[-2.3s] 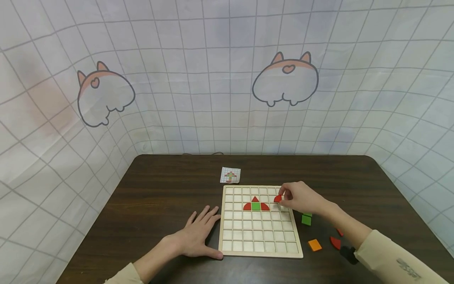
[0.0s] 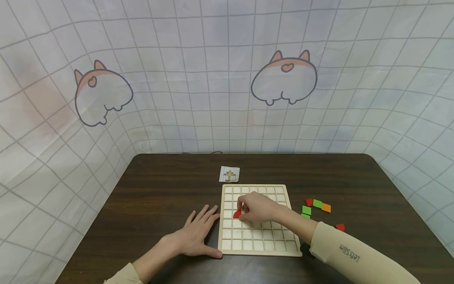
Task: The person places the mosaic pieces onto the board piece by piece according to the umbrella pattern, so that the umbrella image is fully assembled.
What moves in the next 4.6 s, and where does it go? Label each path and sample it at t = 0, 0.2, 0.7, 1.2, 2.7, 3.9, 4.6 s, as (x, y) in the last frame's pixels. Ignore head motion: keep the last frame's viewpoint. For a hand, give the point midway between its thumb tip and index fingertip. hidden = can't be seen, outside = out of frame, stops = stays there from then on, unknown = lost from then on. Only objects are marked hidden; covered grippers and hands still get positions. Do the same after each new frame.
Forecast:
green square mosaic piece: (317, 204) (317, 204) (317, 204) (317, 204) (316, 204) (317, 203) (307, 196)
right hand: (239, 212) (239, 212) (247, 211) (264, 206) (314, 199) (315, 203) (305, 197)

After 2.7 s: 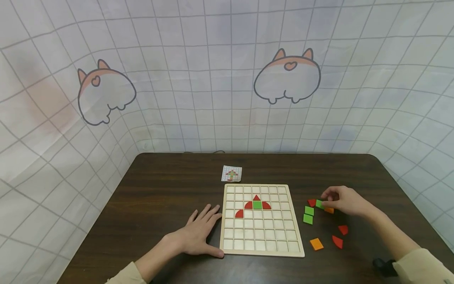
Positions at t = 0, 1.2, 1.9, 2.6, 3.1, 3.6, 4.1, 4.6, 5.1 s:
green square mosaic piece: (319, 204) (321, 204) (309, 196) (285, 198) (270, 201) (257, 210) (249, 213) stops
right hand: (317, 200) (319, 204) (308, 197) (284, 196) (270, 199) (258, 208) (251, 211) (251, 211) (254, 208)

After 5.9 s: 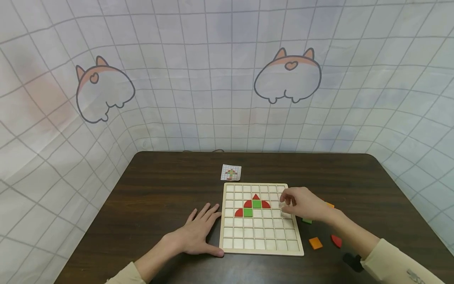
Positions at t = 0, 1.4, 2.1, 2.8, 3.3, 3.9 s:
orange square mosaic piece: (330, 205) (329, 206) (328, 206) (327, 204) (319, 200) (302, 198)
right hand: (279, 203) (325, 205) (325, 206) (324, 204) (316, 201) (299, 198)

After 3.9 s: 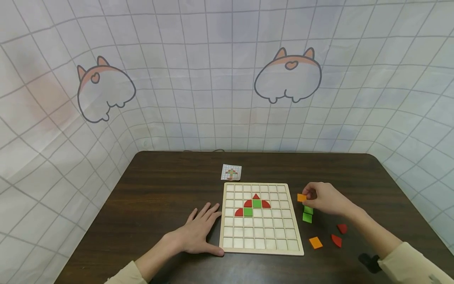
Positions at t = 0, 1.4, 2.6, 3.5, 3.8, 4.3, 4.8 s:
orange square mosaic piece: (302, 198) (264, 211) (257, 213) stops
right hand: (299, 198) (264, 209) (258, 210) (274, 204) (281, 203) (294, 207) (303, 212)

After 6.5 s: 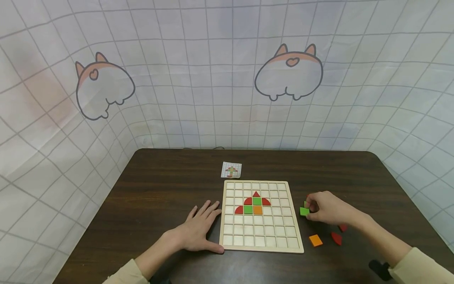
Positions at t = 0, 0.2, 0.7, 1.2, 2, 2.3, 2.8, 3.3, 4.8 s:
green square mosaic piece: (304, 211) (300, 210) (285, 210) (273, 209) (267, 210) stops
right hand: (302, 211) (298, 209) (284, 208) (273, 208) (267, 209) (266, 209) (272, 205) (295, 198) (306, 195)

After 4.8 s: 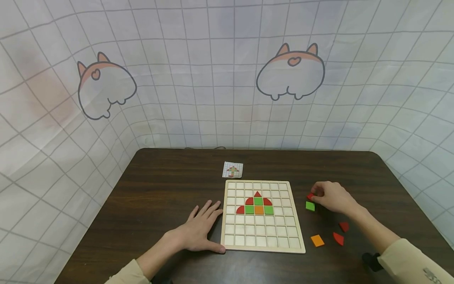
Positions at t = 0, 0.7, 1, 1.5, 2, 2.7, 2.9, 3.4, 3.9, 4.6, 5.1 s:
red quarter-circle mosaic piece: (310, 196) (310, 195) (310, 196) (307, 190) (296, 192) (282, 205) (281, 207) (279, 209) stops
right hand: (308, 195) (306, 195) (306, 196) (303, 189) (293, 191) (279, 204) (278, 206) (275, 209) (277, 209) (286, 204) (303, 201)

